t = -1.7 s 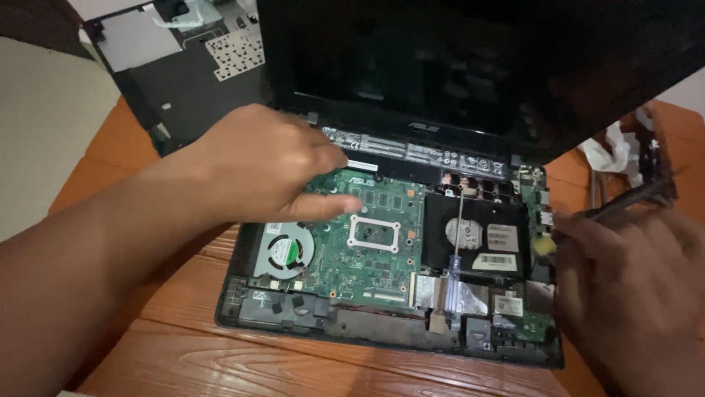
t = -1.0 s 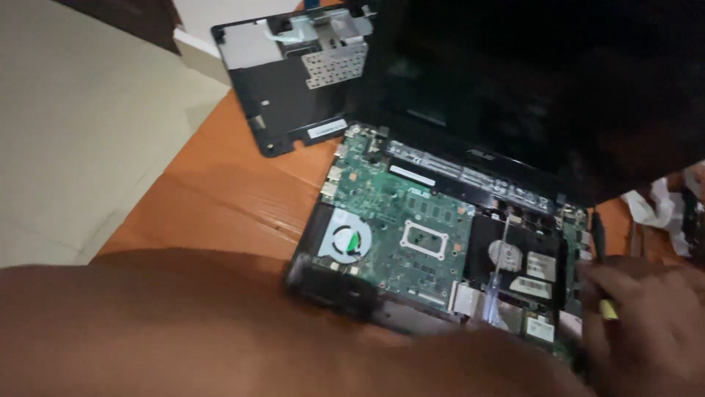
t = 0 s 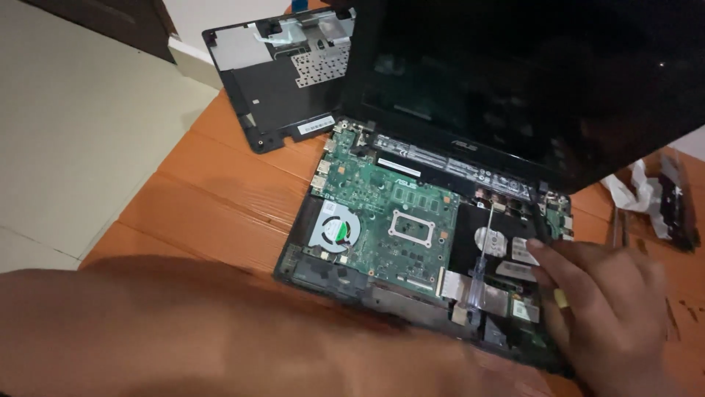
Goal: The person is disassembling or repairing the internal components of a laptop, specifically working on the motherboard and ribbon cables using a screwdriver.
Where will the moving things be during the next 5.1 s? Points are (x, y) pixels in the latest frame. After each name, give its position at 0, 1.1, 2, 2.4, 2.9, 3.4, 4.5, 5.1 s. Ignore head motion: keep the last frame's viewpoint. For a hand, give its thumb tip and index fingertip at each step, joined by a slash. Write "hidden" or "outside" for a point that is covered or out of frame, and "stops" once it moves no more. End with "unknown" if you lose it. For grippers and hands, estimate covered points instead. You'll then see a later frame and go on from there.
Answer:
black precision screwdriver with yellow cap: (548, 273) (547, 304) (539, 312) (537, 311) (537, 310) (521, 301) (559, 330) (523, 321)
left hand: outside (389, 219)/(343, 209) (393, 239)/(319, 204) (393, 241)/(327, 209) (393, 247)/(325, 209) (393, 260)/(327, 209) (371, 324)/(347, 243) (380, 335)/(338, 254)
right hand: (544, 270)/(535, 245) (535, 322)/(536, 309) (532, 343)/(536, 322) (536, 337)/(533, 321) (533, 339)/(532, 315) (530, 341)/(514, 306) (536, 332)/(533, 318) (522, 351)/(516, 324)

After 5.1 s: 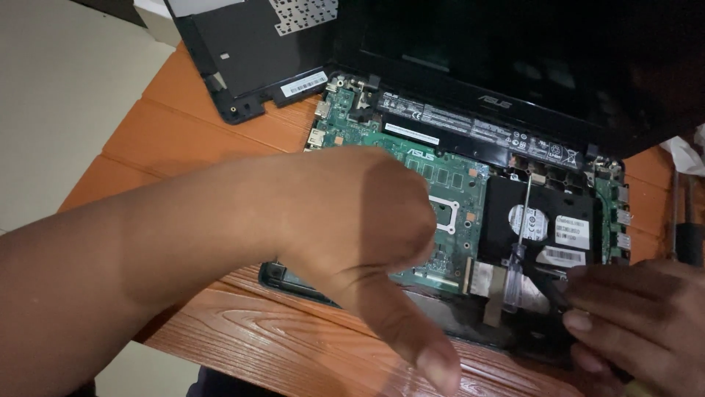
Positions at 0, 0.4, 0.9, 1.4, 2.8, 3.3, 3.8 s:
black precision screwdriver with yellow cap: (578, 312) (557, 316) (547, 303) (546, 303) (592, 242) (584, 224) (576, 227)
left hand: (420, 371)/(349, 247) (416, 370)/(341, 249) (407, 383)/(353, 254) (399, 389)/(359, 259) (430, 330)/(421, 211) (334, 37)/(410, 24) outside
right hand: (579, 349)/(573, 317) (554, 356)/(560, 329) (547, 322)/(539, 300) (551, 321)/(542, 299) (570, 255)/(575, 225) (575, 269)/(566, 233) outside

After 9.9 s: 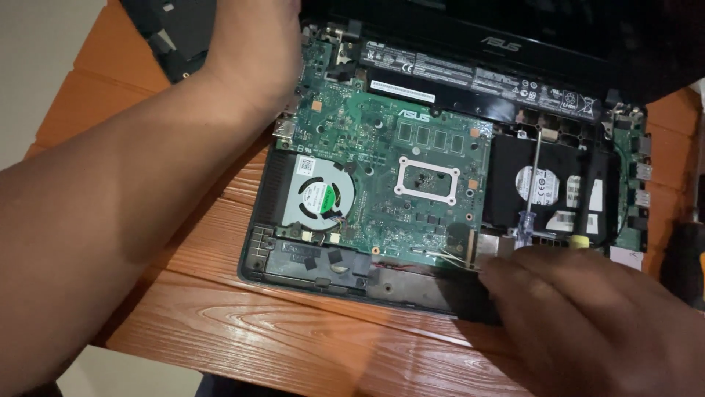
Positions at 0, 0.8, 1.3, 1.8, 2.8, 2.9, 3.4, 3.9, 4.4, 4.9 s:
metal tweezers: (490, 270) (471, 263) (465, 267) (482, 259) (482, 268) (482, 268) (485, 265) (496, 266) (469, 266) (463, 268)
right hand: (458, 324)/(480, 274) (435, 337)/(450, 250) (438, 346)/(442, 253) (446, 331)/(476, 257) (442, 352)/(467, 261) (439, 374)/(470, 259) (444, 355)/(472, 263) (469, 313)/(480, 264) (446, 340)/(449, 251) (433, 338)/(443, 258)

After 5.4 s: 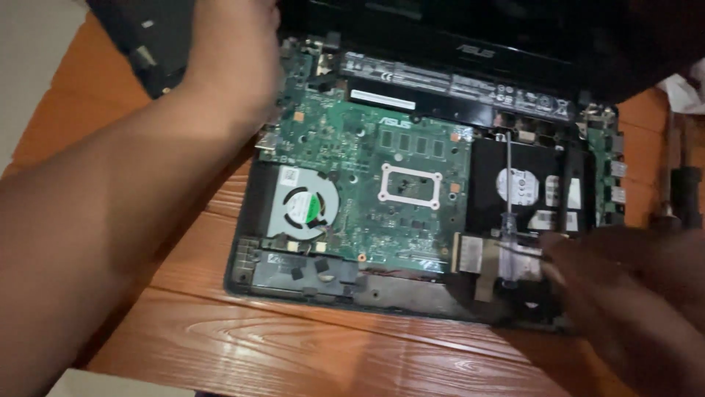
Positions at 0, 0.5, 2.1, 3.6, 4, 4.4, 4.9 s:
metal tweezers: (551, 259) (539, 273) (436, 272) hidden hidden (532, 271) outside
left hand: (281, 43)/(264, 28) (285, 35)/outside outside/(245, 4) outside/(243, 10) outside/(243, 2) outside outside
right hand: (556, 296)/(554, 236) outside/(515, 249) outside/(439, 258) unknown

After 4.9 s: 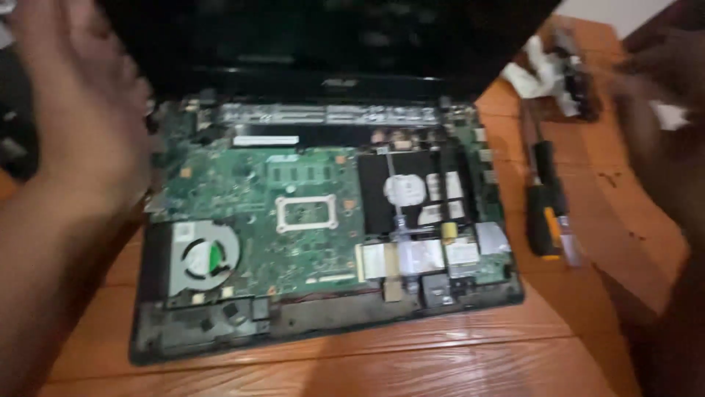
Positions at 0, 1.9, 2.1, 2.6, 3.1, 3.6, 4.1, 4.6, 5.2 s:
black precision screwdriver with yellow cap: (443, 190) (506, 212) (442, 224) (309, 212) (318, 221) (330, 226) (328, 230) (326, 231) (302, 215)
metal tweezers: (622, 79) (458, 139) stops
left hand: outside outside outside outside outside outside outside (91, 32)/outside (310, 255)/(281, 233)
right hand: (623, 73)/(632, 67) (509, 251)/(485, 224) (454, 229)/(484, 204) (329, 221)/(319, 157) (349, 230)/(336, 170) (359, 233)/(354, 186) (348, 240)/(366, 189) (326, 243)/(331, 211) (324, 216)/(325, 197)

